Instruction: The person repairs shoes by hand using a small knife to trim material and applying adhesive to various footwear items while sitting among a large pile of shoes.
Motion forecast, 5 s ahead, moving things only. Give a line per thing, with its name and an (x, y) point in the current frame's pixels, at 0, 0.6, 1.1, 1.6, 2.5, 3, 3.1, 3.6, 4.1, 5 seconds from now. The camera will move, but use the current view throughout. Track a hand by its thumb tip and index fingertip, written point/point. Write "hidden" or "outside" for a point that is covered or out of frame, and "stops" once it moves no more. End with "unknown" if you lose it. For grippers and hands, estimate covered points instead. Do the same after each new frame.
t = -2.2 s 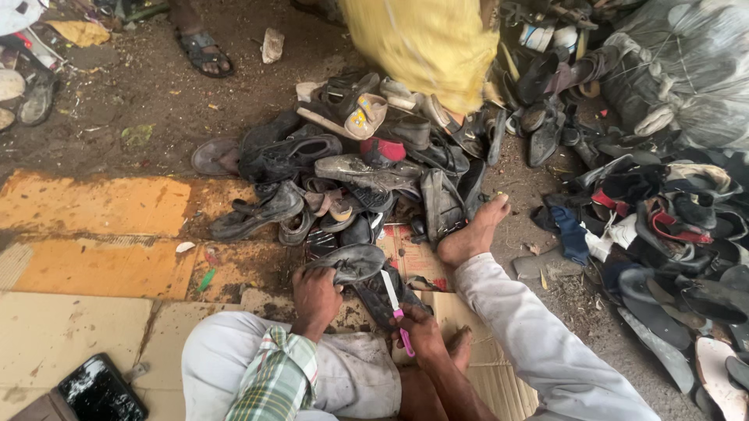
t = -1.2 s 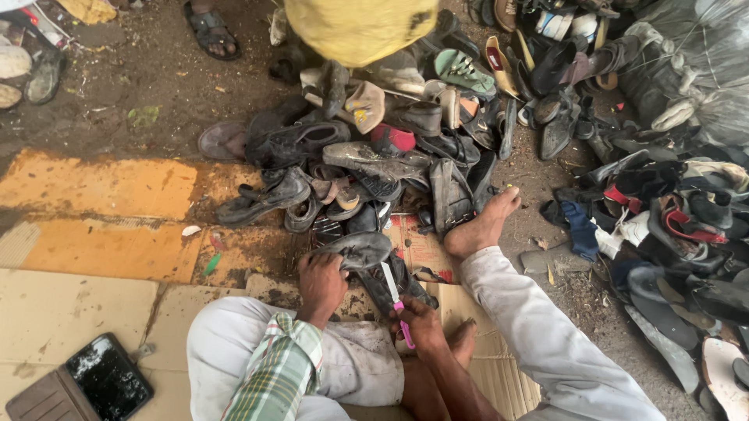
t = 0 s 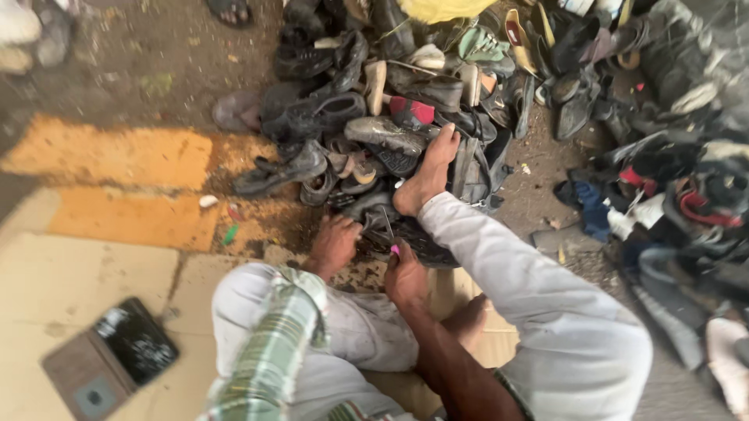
pink-handled knife: (393, 246) (387, 243) (369, 232) hidden hidden (358, 280) (355, 282) (346, 276) (357, 286) (383, 295)
black leather shoe upper: (370, 210) (376, 222) (365, 218) (355, 222) (362, 226) (365, 227) (364, 226) (362, 226) (370, 232) (385, 244)
left hand: (352, 240)/(356, 233) (361, 237)/(361, 228) (349, 243)/(356, 226) (345, 242)/(350, 228) (351, 233)/(347, 227) (357, 240)/(355, 231) (357, 240)/(355, 232) (356, 240)/(357, 232) (366, 247)/(365, 239) (395, 263)/(391, 254)
right hand: (396, 256)/(396, 242) (391, 262)/(388, 245) (374, 257)/(373, 234) (357, 249)/(359, 250) (364, 254)/(365, 259) (353, 254)/(348, 264) (351, 256)/(345, 266) (347, 278)/(338, 283) (356, 288)/(351, 279) (381, 299)/(376, 307)

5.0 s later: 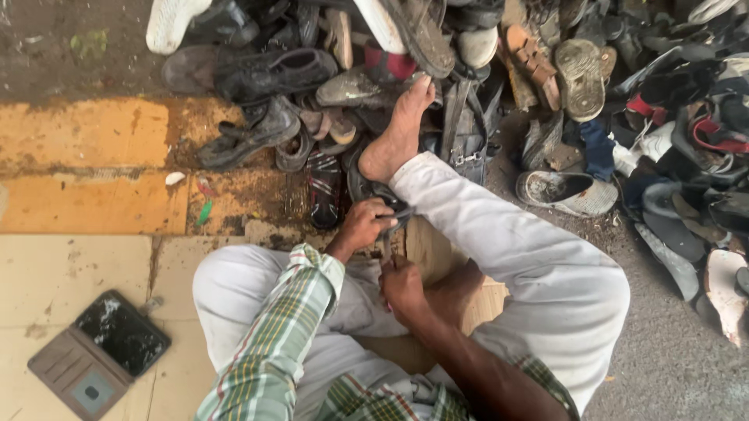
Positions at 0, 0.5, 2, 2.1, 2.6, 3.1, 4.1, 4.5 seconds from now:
pink-handled knife: (387, 260) (374, 257) hidden hidden (374, 251) (363, 255) (395, 238) (380, 267)
black leather shoe upper: (384, 206) (382, 204) (362, 209) (359, 208) (357, 209) (357, 212) (369, 217) (372, 219)
left hand: (396, 225)/(391, 216) (393, 214)/(389, 205) (383, 225)/(379, 211) (383, 216)/(379, 207) (379, 215)/(374, 205) (370, 204)/(361, 199) (386, 229)/(377, 214) (384, 225)/(374, 213)
right hand: (386, 263)/(382, 272) (369, 257)/(363, 266) (403, 242)/(400, 247) (398, 254)/(395, 255) (373, 256)/(372, 261) (362, 255)/(360, 262) (392, 241)/(390, 241) (377, 272)/(376, 280)

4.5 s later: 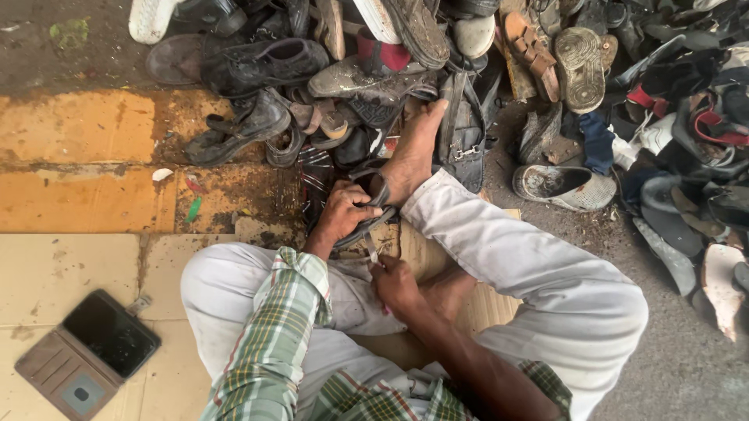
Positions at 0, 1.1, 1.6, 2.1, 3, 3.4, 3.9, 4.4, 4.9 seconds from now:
pink-handled knife: (374, 260) (330, 303) (379, 231) hidden hidden (344, 261) (339, 275) (343, 267) (385, 249)
black leather shoe upper: (367, 210) (354, 194) (344, 197) (352, 188) (337, 193) (305, 199) (277, 221) (262, 227) (224, 190)
left hand: (379, 217)/(370, 204) (340, 172)/(350, 179) (346, 207)/(326, 186) (352, 199)/(338, 201) (339, 198)/(321, 208) (310, 195)/(300, 204) (278, 211)/(273, 216) (257, 215)/(257, 227) (247, 192)/(225, 182)
right hand: (372, 265)/(371, 273) (323, 300)/(321, 306) (382, 230)/(376, 222) (371, 230)/(373, 230) (354, 254)/(351, 249) (341, 256)/(341, 255) (343, 271)/(337, 261) (344, 271)/(338, 261) (391, 261)/(383, 244)

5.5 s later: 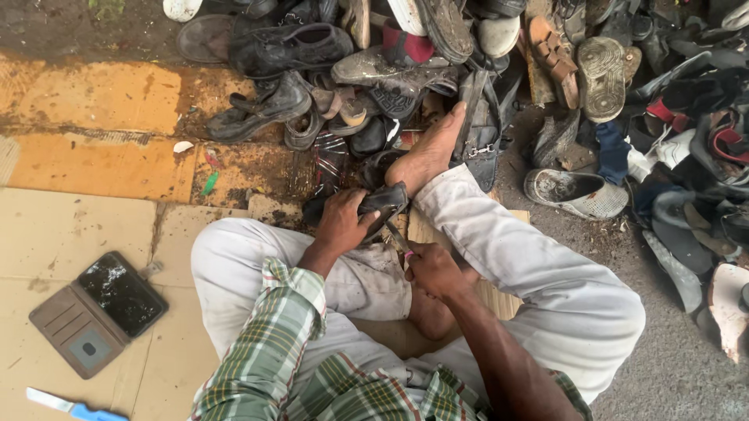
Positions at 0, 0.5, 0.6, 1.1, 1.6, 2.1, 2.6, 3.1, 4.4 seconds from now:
pink-handled knife: (407, 251) (405, 251) (403, 246) (405, 250) (400, 244) (399, 236) (399, 234) (434, 214) (399, 229)
black leather shoe upper: (363, 206) (368, 208) (369, 208) (371, 207) (367, 205) (408, 67) hidden hidden hidden
worn brown shoe sole: (372, 214) (372, 214) (372, 214) (372, 214) (372, 214) (372, 214) (368, 206) (258, 183) hidden
left hand: (377, 215)/(364, 190) (378, 228)/(369, 192) (380, 234)/(370, 195) (383, 231)/(369, 194) (368, 219)/(368, 199) (407, 127)/(400, 112) (348, 209)/(339, 218) (257, 211)/(253, 212) (343, 100)/(328, 98)
right hand: (410, 256)/(403, 259) (409, 258)/(402, 243) (406, 250)/(402, 236) (408, 252)/(401, 248) (404, 249)/(396, 237) (410, 244)/(397, 234) (407, 239)/(400, 240) (438, 227)/(433, 207) (405, 237)/(401, 222)

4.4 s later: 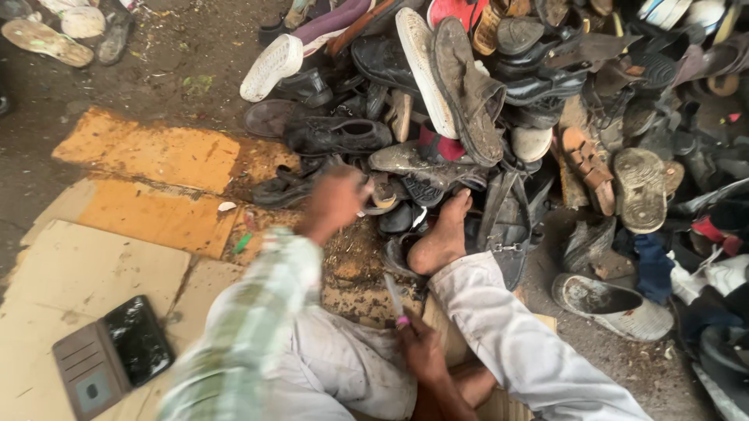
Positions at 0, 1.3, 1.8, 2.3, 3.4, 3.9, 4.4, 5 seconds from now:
pink-handled knife: (401, 317) (441, 295) (460, 313) (492, 291) (448, 357) (419, 320) (395, 276) (386, 301)
brown strapped sandal: (372, 194) hidden (453, 379) (528, 266) hidden hidden hidden hidden
small dusty black sandal: (400, 254) (400, 254) (400, 254) (400, 254) (395, 263) (369, 261) stops
left hand: (365, 190)/(353, 186) (400, 323)/(411, 296) (345, 242)/(332, 227) (375, 241)/(368, 228) (376, 272)/(364, 258) (379, 279)/(374, 256) (376, 280)/(371, 269) (372, 277)/(364, 269)
right hand: (406, 327)/(404, 310) (425, 303)/(433, 293) (486, 333)/(478, 296) (518, 290)/(522, 277) (447, 372)/(447, 344) (417, 327)/(418, 312) (392, 283)/(390, 267) (383, 307)/(383, 300)

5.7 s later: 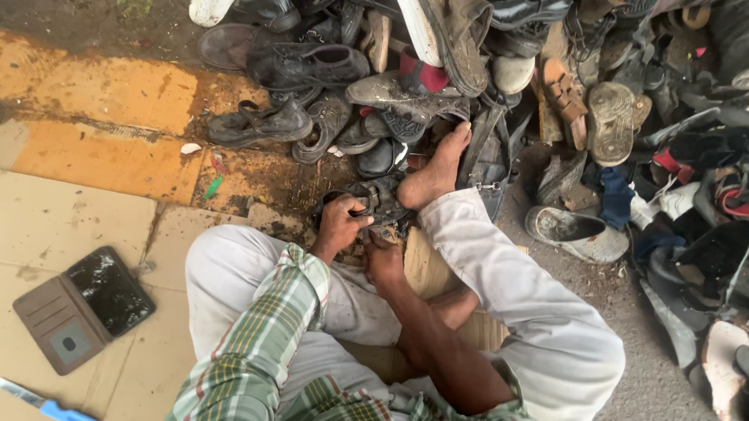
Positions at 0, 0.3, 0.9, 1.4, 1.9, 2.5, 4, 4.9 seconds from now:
pink-handled knife: (374, 239) (352, 267) (381, 278) (400, 318) (410, 333) (417, 328) (392, 323) hidden
small dusty black sandal: (367, 203) (375, 206) (395, 227) (411, 243) (423, 255) (425, 255) (436, 258) (445, 253)
left hand: (371, 220)/(361, 210) (370, 214)/(363, 205) (399, 246)/(381, 245) (427, 248)/(409, 258) (427, 238)/(426, 247) (419, 292)/(413, 278) (447, 259)/(441, 258) (449, 222)/(438, 225)
right hand: (367, 246)/(365, 240) (355, 270)/(356, 260) (378, 278)/(373, 280) (400, 317)/(402, 298) (410, 338)/(405, 335) (414, 332)/(406, 330) (408, 298)/(399, 302) (389, 278)/(388, 265)

